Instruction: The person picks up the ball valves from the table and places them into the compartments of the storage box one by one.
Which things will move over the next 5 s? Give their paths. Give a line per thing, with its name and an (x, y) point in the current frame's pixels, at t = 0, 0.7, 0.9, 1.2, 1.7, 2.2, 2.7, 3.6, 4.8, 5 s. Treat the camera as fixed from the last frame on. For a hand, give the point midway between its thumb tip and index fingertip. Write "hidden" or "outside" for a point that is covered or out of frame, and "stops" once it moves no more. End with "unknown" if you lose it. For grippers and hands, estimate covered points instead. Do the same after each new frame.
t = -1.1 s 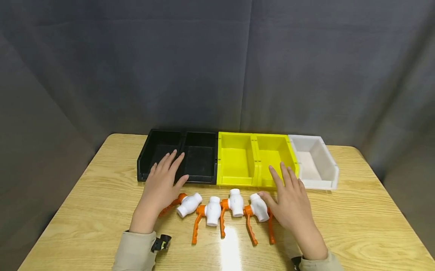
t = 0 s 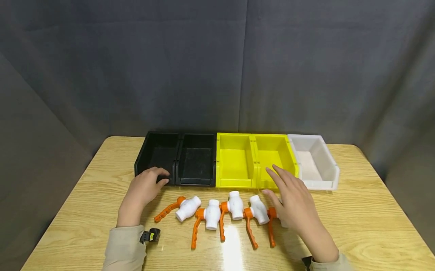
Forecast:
white ball valve with orange handle: (275, 215) (275, 215) (275, 215) (275, 215) (275, 215) (274, 213) (274, 213) (283, 211) (304, 196) (306, 191)
right hand: (264, 178) (270, 190) (272, 196) (270, 205) (270, 209) (270, 211) (272, 213) (281, 211) (304, 196) (307, 192)

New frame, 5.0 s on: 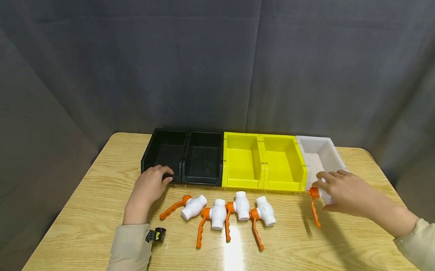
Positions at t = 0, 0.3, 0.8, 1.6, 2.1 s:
white ball valve with orange handle: (321, 194) (325, 184) (325, 174) (325, 165) (326, 161)
right hand: (315, 195) (319, 186) (317, 177) (318, 169) (318, 165)

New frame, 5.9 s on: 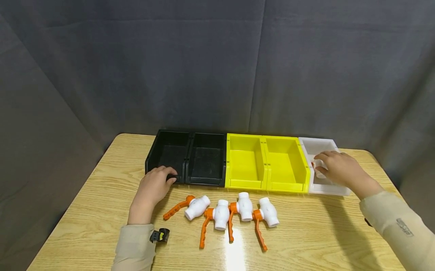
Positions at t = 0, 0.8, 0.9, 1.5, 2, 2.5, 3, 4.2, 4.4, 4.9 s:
right hand: (311, 163) (311, 169) (309, 171) (287, 180) (272, 191) (264, 199) (259, 209) (259, 216) stops

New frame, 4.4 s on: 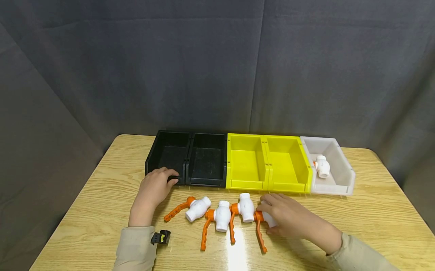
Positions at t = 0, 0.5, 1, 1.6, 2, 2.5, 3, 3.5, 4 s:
white ball valve with orange handle: (264, 217) (265, 218) (268, 215) (276, 210) (278, 204) (285, 195) (291, 185) (293, 180) (296, 170)
right hand: (261, 216) (262, 217) (266, 214) (272, 209) (275, 204) (281, 195) (285, 187) (288, 182) (290, 172)

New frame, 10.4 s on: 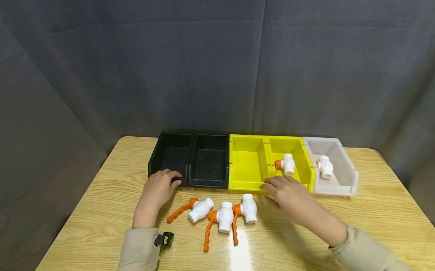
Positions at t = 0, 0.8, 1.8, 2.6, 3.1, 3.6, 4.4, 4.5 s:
white ball valve with orange handle: (244, 210) (244, 210) (243, 211) (243, 212) (243, 213) (244, 211) (246, 202) (247, 200)
right hand: (261, 190) (247, 205) (240, 210) (240, 211) (240, 212) (240, 209) (244, 200) (245, 198)

